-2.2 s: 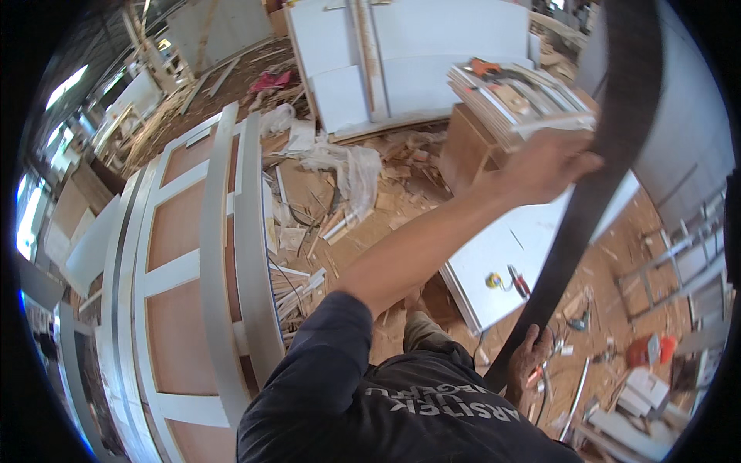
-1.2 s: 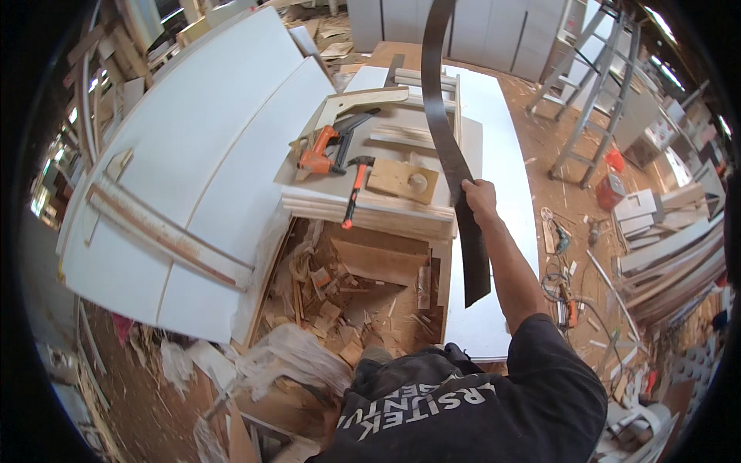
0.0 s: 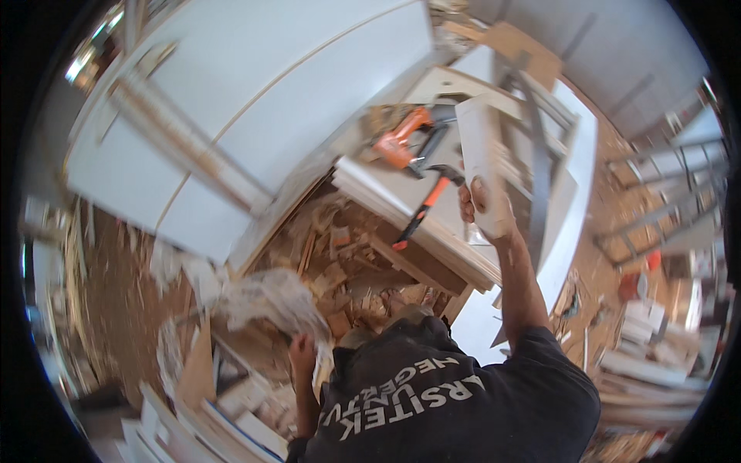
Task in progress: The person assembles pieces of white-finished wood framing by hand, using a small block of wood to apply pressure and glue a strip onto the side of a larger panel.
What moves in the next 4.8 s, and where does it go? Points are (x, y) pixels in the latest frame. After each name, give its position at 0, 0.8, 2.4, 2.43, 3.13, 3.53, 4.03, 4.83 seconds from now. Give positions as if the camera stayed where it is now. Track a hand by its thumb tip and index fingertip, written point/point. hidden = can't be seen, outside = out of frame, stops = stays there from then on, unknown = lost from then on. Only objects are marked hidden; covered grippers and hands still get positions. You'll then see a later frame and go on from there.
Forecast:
wooden block with round hole: (484, 164) (197, 436) outside outside outside outside outside outside
left hand: (308, 341)/(308, 340) (220, 442)/(207, 442) outside outside outside outside outside outside
right hand: (472, 182)/(461, 172) (213, 439)/(211, 432) outside outside outside outside outside outside

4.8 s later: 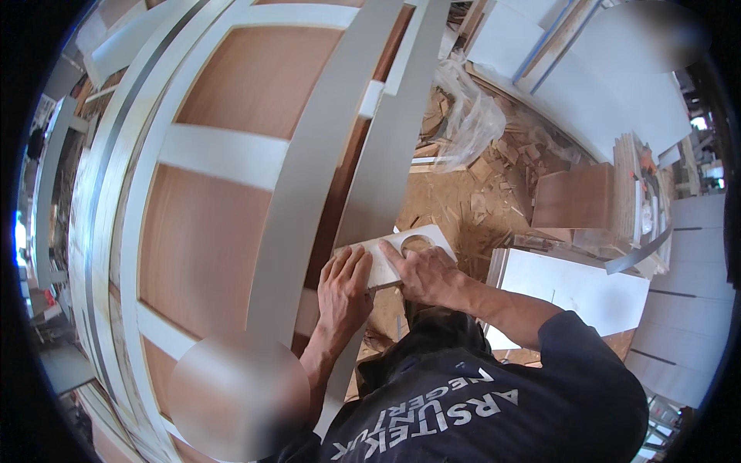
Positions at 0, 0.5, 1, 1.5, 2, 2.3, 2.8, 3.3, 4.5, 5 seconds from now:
wooden block with round hole: (394, 257) (435, 100) (448, 26) (446, 16) outside outside outside outside (312, 208) (276, 347)
left hand: (364, 282)/(365, 256) (398, 109)/(411, 88) (425, 27)/(434, 14) (431, 19)/(435, 9) outside outside outside (432, 6)/(401, 3) (367, 198)/(327, 228) (317, 343)/(287, 370)
right hand: (403, 276)/(386, 241) (442, 118)/(431, 87) (458, 43)/(449, 21) (461, 28)/(446, 15) outside outside outside outside/(392, 2) (312, 191)/(313, 225) (272, 326)/(278, 357)

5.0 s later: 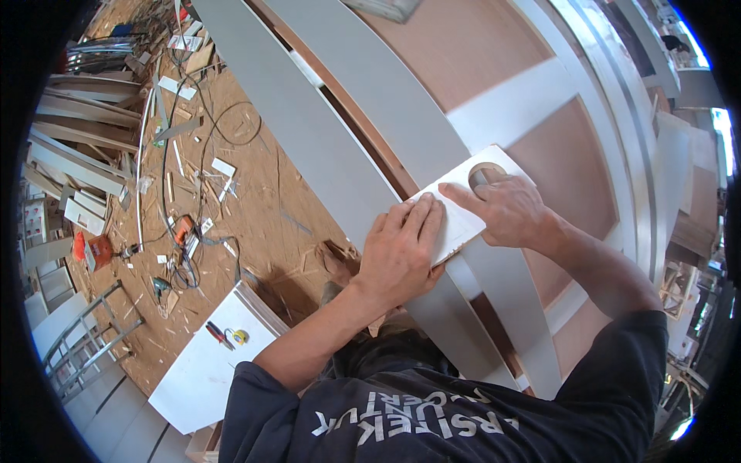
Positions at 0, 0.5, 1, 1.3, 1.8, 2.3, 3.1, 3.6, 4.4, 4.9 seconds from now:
wooden block with round hole: (463, 204) (345, 46) outside outside outside outside outside outside outside outside
left hand: (433, 257)/(436, 198) (318, 91)/(317, 38) (233, 4)/outside outside outside outside outside outside outside outside
right hand: (476, 212)/(443, 182) (374, 58)/(336, 35) outside outside outside outside outside outside outside outside

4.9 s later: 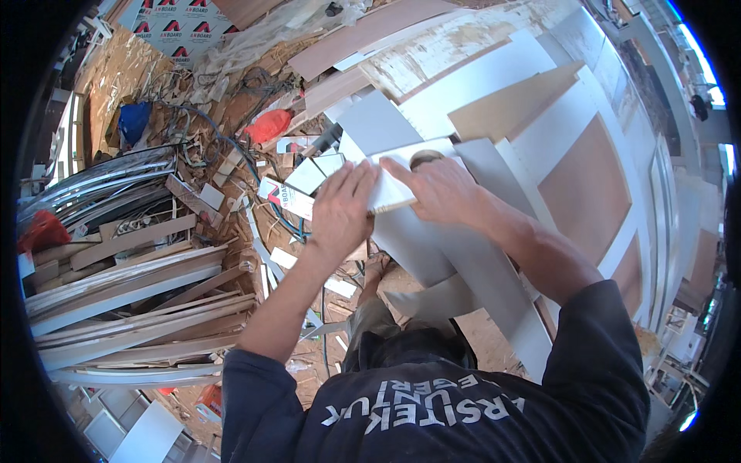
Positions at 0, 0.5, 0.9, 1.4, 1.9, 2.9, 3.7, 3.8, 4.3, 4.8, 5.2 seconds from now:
wooden block with round hole: (405, 174) (378, 160) (394, 206) (508, 352) (537, 395) (557, 425) (565, 438) (566, 439) (567, 442) (570, 446) (575, 444)
left hand: (362, 209)/(372, 169) (331, 146)/(352, 127) (360, 182)/(388, 170) (512, 327)/(528, 336) (549, 378)/(553, 388) (567, 415)/(567, 421) (571, 431)/(572, 435) (572, 432)/(573, 436) (573, 436)/(574, 439) (574, 441)/(576, 443) (576, 443)/(581, 444)
right hand: (418, 196)/(392, 161) (379, 177)/(378, 135) (377, 234)/(412, 189) (491, 357)/(519, 347) (528, 397)/(542, 395) (553, 425)/(558, 426) (560, 438)/(565, 438) (561, 440)/(566, 439) (562, 444)/(568, 442) stops

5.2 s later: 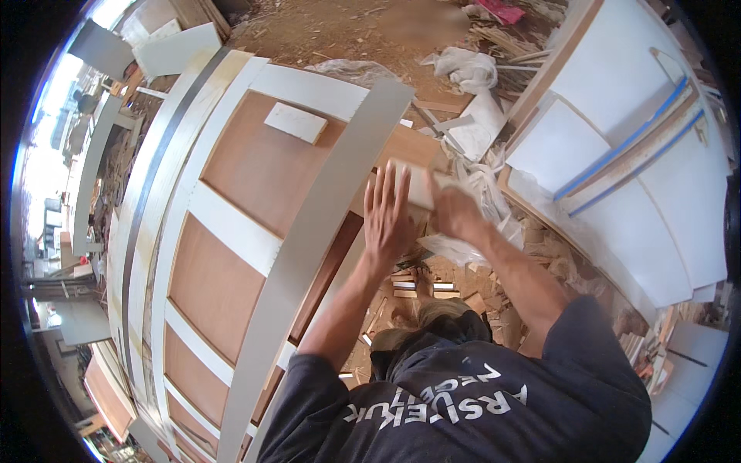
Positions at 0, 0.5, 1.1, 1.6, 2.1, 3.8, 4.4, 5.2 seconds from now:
wooden block with round hole: (424, 188) (347, 193) (345, 118) (274, 360) (240, 428) outside stops
left hand: (402, 217)/(403, 180) (342, 338)/(307, 334) (338, 328)/(306, 337) (405, 378)/(405, 386) (415, 412)/(422, 408) outside outside outside
right hand: (435, 228)/(431, 181) (363, 212)/(356, 180) (370, 129)/(348, 127) (281, 352)/(265, 366) (243, 425)/(237, 429) outside outside outside

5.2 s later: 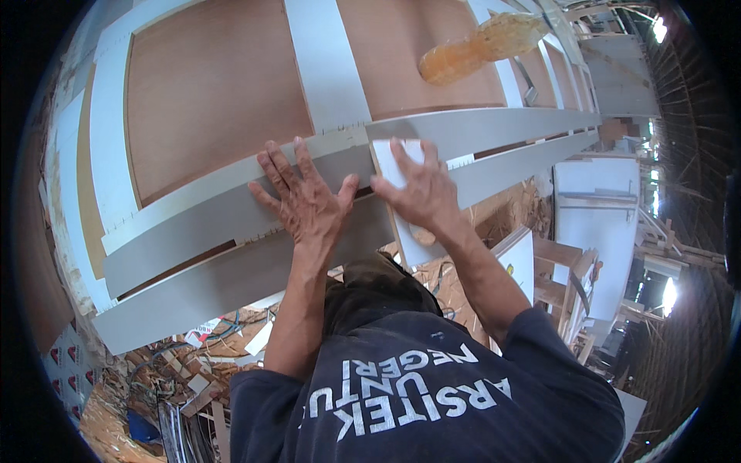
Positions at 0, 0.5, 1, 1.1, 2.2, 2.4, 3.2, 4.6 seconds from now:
wooden block with round hole: (409, 200) (441, 245) (434, 206) stops
left hand: (350, 183)/(297, 140) (344, 178)/(291, 137) (349, 171)/(287, 156) (344, 159)/(282, 147) (342, 174)/(273, 186) (345, 178)/(276, 190) (339, 167)/(271, 176) (340, 166)/(274, 175)
right hand: (379, 186)/(398, 143) (413, 242)/(419, 201) (418, 229)/(408, 199) stops

